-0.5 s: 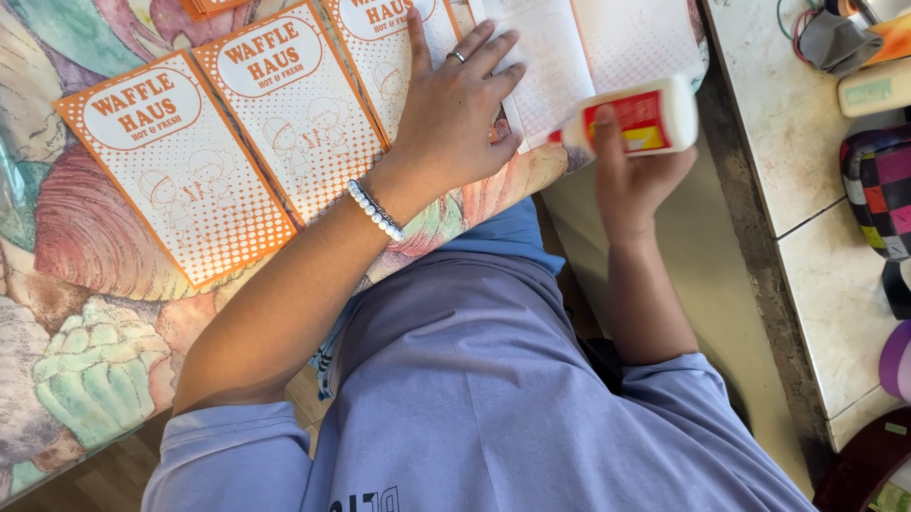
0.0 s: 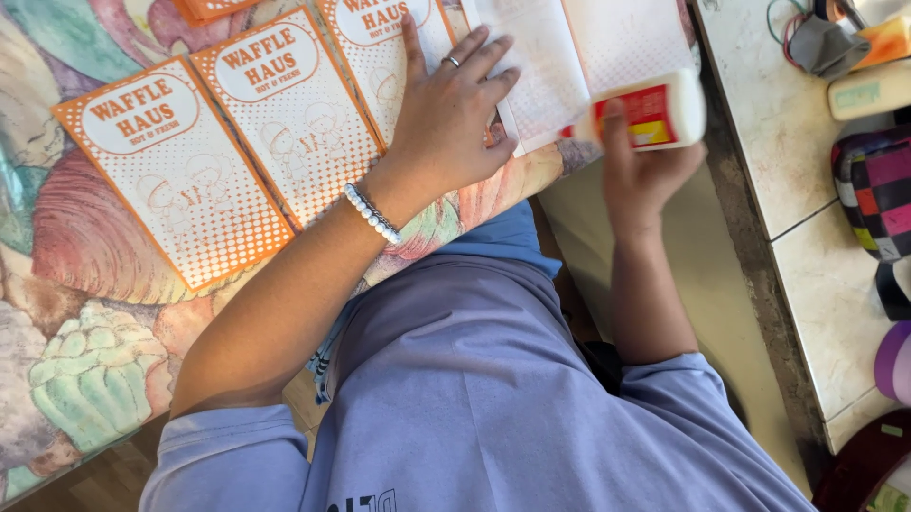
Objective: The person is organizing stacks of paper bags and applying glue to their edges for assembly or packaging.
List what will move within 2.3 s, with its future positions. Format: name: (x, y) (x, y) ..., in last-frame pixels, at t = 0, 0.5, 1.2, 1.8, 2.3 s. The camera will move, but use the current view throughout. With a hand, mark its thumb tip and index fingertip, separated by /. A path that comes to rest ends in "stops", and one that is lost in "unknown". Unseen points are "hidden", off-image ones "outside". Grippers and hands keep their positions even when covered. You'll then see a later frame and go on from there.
white glue bottle with red tip: (643, 115) (684, 101) (683, 104) (817, 120) (852, 188)
unfolded white and orange paper bag: (576, 47) (576, 47) (576, 47) (576, 47) (600, 51)
left hand: (509, 136)/(514, 74) (507, 134)/(515, 74) (512, 137)/(517, 75) (515, 121)/(509, 76) (587, 9)/outside
right hand: (615, 97)/(626, 104) (656, 83)/(662, 91) (659, 86)/(660, 95) (830, 105)/(808, 100) (872, 180)/(830, 175)

